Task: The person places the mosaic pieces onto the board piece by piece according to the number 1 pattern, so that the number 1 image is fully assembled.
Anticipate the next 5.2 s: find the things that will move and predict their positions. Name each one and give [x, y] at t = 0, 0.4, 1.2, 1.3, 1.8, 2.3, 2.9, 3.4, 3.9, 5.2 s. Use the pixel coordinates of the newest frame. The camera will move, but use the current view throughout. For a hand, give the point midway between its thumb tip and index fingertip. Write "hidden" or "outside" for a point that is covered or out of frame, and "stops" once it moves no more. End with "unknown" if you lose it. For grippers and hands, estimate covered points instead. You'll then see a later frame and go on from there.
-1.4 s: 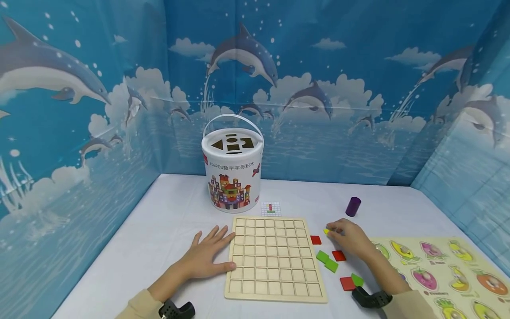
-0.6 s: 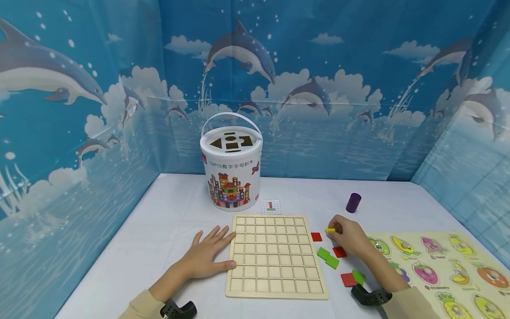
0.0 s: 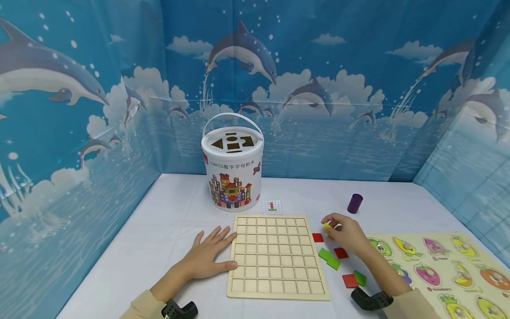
yellow triangular tile: [327, 225] [313, 232] [287, 227] [285, 226] [272, 222] [264, 227] stops
right hand: [330, 227] [318, 232] [292, 226] [289, 226] [277, 224] [271, 223] [268, 226] [269, 226] [269, 227] [280, 224]

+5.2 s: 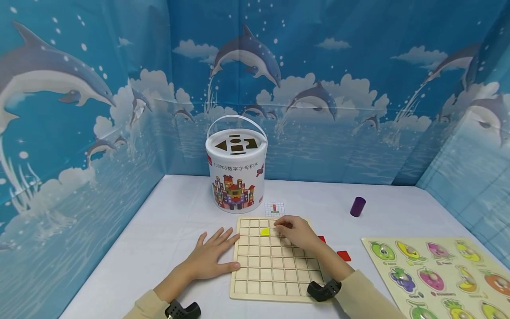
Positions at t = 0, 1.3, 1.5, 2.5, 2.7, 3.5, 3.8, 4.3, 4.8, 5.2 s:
red square tile: [322, 238] [322, 238] [322, 238] [322, 238] [320, 241] [322, 239] [322, 239] [321, 236] [309, 232] [302, 230]
right hand: [282, 226] [317, 227] [322, 227] [329, 234] [328, 235] [330, 238] [330, 238] [328, 235] [318, 232] [309, 229]

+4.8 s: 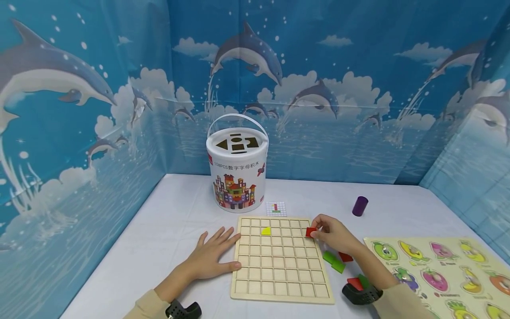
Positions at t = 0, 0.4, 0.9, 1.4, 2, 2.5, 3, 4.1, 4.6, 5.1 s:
red square tile: [311, 232] [303, 230] [291, 228] [281, 229] [276, 230] stops
right hand: [319, 232] [311, 229] [299, 228] [289, 228] [284, 229] [284, 229] [284, 229] [286, 230] [294, 231] [310, 232]

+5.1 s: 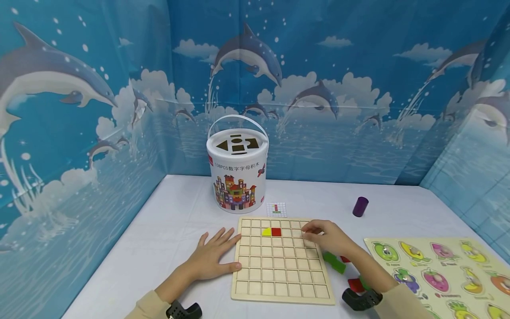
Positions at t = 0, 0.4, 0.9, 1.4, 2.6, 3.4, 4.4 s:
red square tile: [345, 259] [345, 259] [345, 259] [345, 259] [348, 256] [344, 255] [318, 248]
right hand: [310, 233] [322, 234] [336, 237] [346, 248] [350, 255] [346, 250] [322, 242]

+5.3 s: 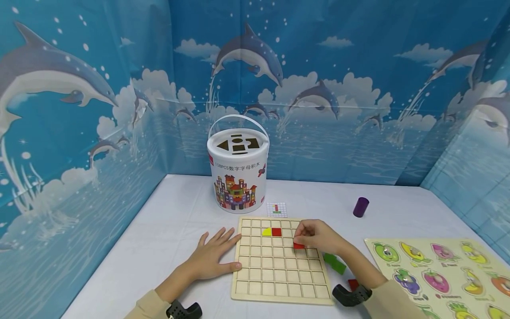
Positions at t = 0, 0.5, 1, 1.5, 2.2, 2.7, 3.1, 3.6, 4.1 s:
red square tile: [299, 245] [285, 243] [278, 241] stops
right hand: [302, 239] [289, 237] [283, 235] [282, 237] [283, 238] [284, 238] [289, 239] [300, 240] [316, 241]

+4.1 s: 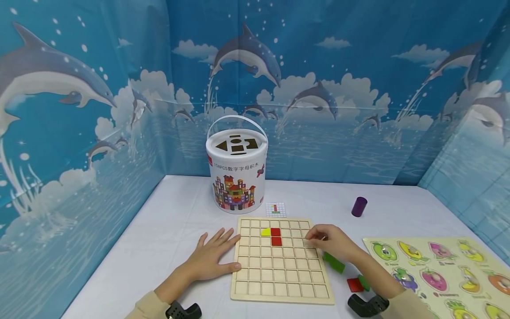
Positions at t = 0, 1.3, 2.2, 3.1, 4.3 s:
red square tile: [355, 285] [354, 286] [350, 282] [351, 280] [330, 256]
right hand: [315, 240] [357, 270] [360, 278] [357, 278] [333, 261]

